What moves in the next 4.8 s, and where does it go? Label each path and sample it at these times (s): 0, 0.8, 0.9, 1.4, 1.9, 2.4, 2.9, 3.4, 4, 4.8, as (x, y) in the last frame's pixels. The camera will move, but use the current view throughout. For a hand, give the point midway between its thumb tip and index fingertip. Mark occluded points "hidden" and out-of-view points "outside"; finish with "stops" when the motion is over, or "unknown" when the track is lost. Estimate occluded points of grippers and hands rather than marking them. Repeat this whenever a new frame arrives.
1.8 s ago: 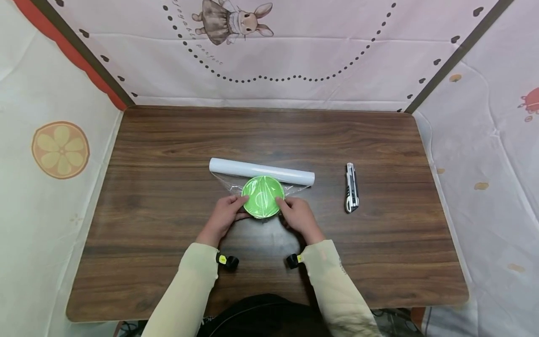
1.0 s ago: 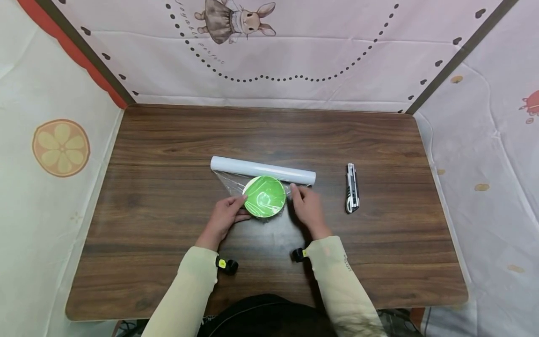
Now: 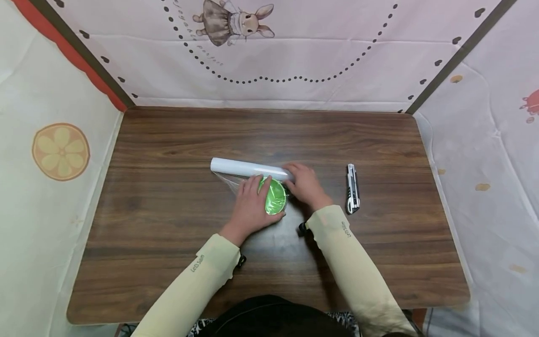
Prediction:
roll of cling film: (263, 171) (266, 164) (266, 164) (266, 163) (267, 164) (267, 164) (267, 164) (266, 164) (268, 162) (270, 159)
right hand: (272, 173) (275, 163) (275, 162) (275, 162) (275, 161) (275, 160) stops

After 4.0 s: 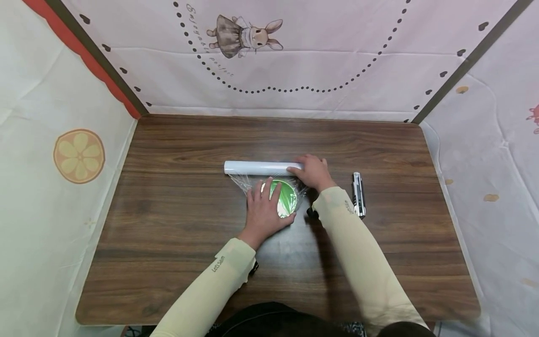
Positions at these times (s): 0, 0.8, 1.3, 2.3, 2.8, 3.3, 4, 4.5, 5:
green bowl: (278, 198) (278, 198) (278, 198) (278, 199) (277, 199) (276, 199) (271, 199) (264, 196) (260, 190)
roll of cling film: (275, 168) (276, 165) (276, 168) (278, 162) (278, 161) (281, 163) (292, 165) (300, 173) (303, 178)
right hand: (279, 164) (281, 163) (276, 162) (279, 159) (280, 158) (282, 160) (292, 168) (294, 177) (295, 185)

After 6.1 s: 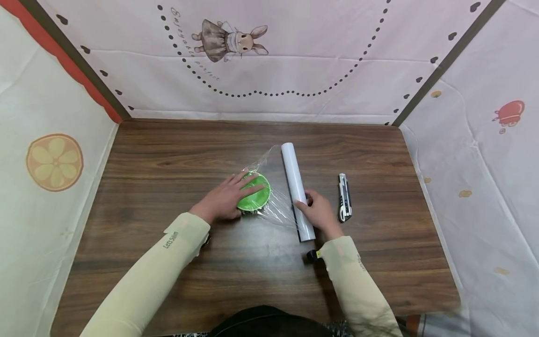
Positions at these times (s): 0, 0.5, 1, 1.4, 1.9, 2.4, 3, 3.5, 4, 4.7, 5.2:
left hand: (243, 197) (234, 183) (232, 171) (232, 176) (230, 176) (231, 174) (231, 172) (240, 195) (240, 194) (239, 193) (235, 192)
right hand: (289, 195) (268, 177) (242, 170) (242, 175) (242, 177) (242, 177) (245, 177) (242, 196) stops

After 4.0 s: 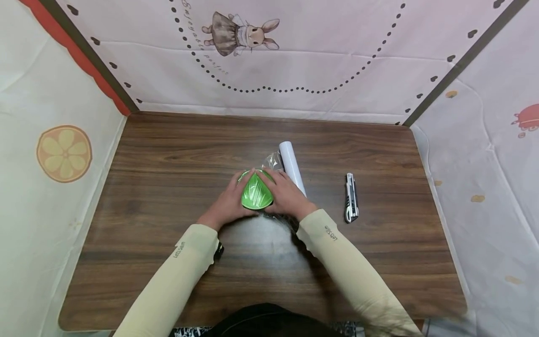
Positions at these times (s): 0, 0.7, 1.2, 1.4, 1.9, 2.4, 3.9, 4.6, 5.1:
left hand: (246, 191) (245, 190) (241, 188) (241, 189) (241, 191) (265, 178) (253, 170) (235, 173) (236, 173)
right hand: (249, 189) (248, 188) (247, 191) (247, 192) (273, 186) (329, 177) (342, 198) stops

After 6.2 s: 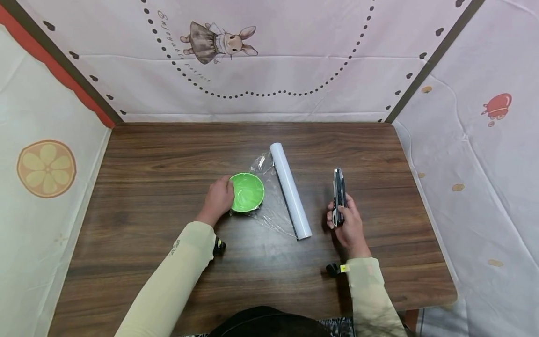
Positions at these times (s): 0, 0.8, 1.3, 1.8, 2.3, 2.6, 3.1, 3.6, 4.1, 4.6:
black and silver utility knife: (339, 197) (340, 200) (344, 201) (337, 199) (331, 204) (325, 206) (319, 205) (307, 201) (305, 202) (300, 202)
right hand: (326, 198) (328, 200) (329, 201) (327, 200) (320, 191) (311, 194) (306, 192) (295, 189) (292, 190) (288, 189)

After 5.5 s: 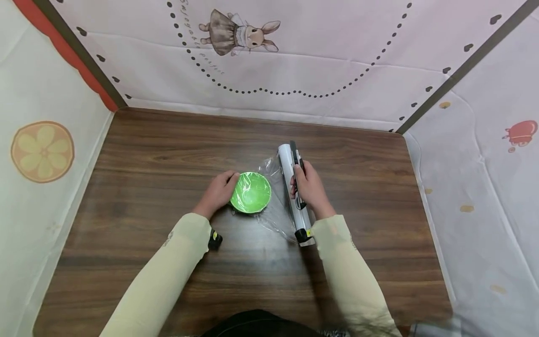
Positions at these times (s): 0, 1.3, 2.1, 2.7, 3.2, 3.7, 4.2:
black and silver utility knife: (299, 178) (287, 174) (285, 172) (287, 172) stops
left hand: (230, 173) (239, 160) (263, 158) (264, 155) stops
right hand: (283, 167) (271, 165) (270, 163) (272, 161) (275, 159) (275, 163) (275, 166)

